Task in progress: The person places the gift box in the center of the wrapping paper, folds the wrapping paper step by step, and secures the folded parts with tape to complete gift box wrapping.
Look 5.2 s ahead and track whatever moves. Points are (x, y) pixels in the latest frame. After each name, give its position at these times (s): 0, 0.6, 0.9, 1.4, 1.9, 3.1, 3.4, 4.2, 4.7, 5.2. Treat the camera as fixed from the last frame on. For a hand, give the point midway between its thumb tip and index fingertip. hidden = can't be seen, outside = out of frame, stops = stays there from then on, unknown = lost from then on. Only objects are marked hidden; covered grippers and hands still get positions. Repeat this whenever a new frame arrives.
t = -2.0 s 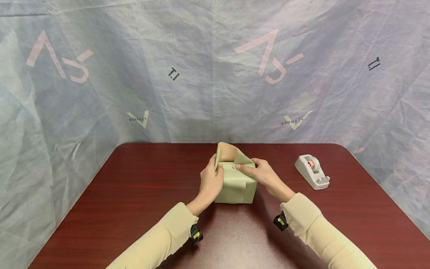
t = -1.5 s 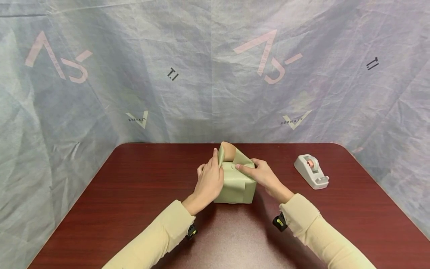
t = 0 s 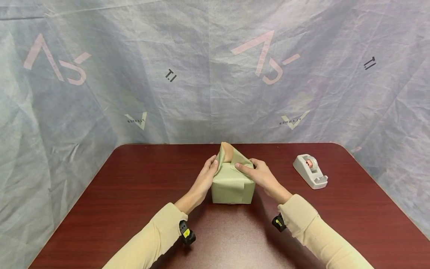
left hand: (217, 157) (225, 163) (226, 164) (227, 164) (229, 164) (230, 164) (230, 165) (228, 162) (222, 160) (219, 160)
right hand: (240, 166) (240, 167) (239, 167) (239, 167) (241, 165) (247, 160) (244, 162) (242, 164) (240, 166) (239, 166)

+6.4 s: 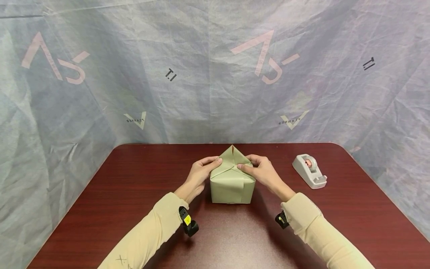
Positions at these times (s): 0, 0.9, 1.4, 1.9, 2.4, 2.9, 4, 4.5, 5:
right hand: (239, 165) (244, 161) (245, 161) (243, 159) (242, 159) (237, 155) (229, 150) (230, 148) (242, 159)

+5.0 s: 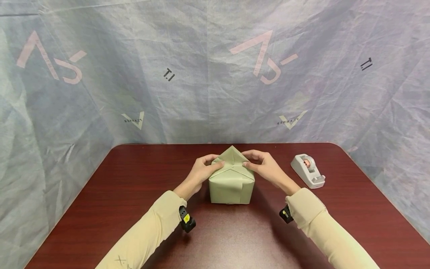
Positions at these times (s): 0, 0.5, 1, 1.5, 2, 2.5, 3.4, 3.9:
left hand: (224, 161) (222, 161) (222, 160) (221, 156) (225, 154) (230, 150) (231, 146) (221, 160)

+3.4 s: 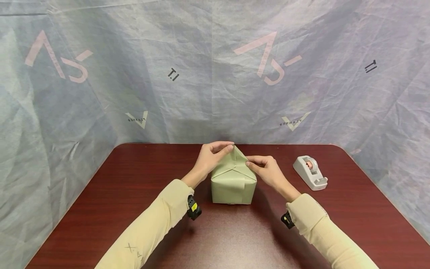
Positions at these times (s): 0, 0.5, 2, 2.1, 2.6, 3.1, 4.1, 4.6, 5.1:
left hand: (234, 146) (223, 160) (225, 164) (226, 164) (226, 165) (224, 167) (225, 174) (230, 175) (230, 174)

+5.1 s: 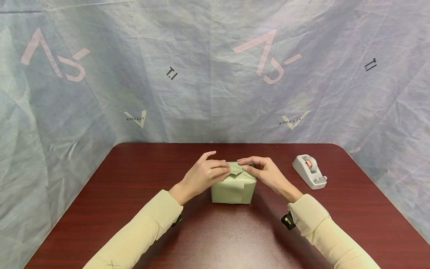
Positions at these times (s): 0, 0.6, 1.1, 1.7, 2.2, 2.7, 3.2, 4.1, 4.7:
left hand: (229, 174) (231, 175) (230, 184) (228, 178) (229, 165) stops
right hand: (242, 166) (242, 165) (242, 165) (244, 163) (244, 163) (254, 160) (304, 158) (320, 178) (320, 177)

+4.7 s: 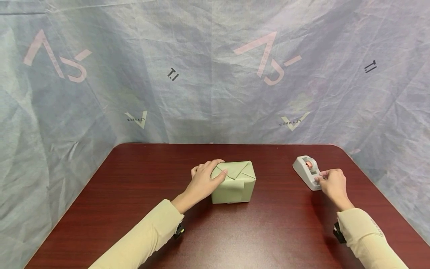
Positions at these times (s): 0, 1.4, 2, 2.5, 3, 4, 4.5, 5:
piece of clear adhesive tape: (317, 175) (322, 174) (324, 182) (323, 182) (331, 181) (289, 168) (268, 169) (247, 173)
right hand: (320, 178) (328, 179) (326, 187) (326, 188) (333, 182) (291, 164) (269, 169) (248, 175)

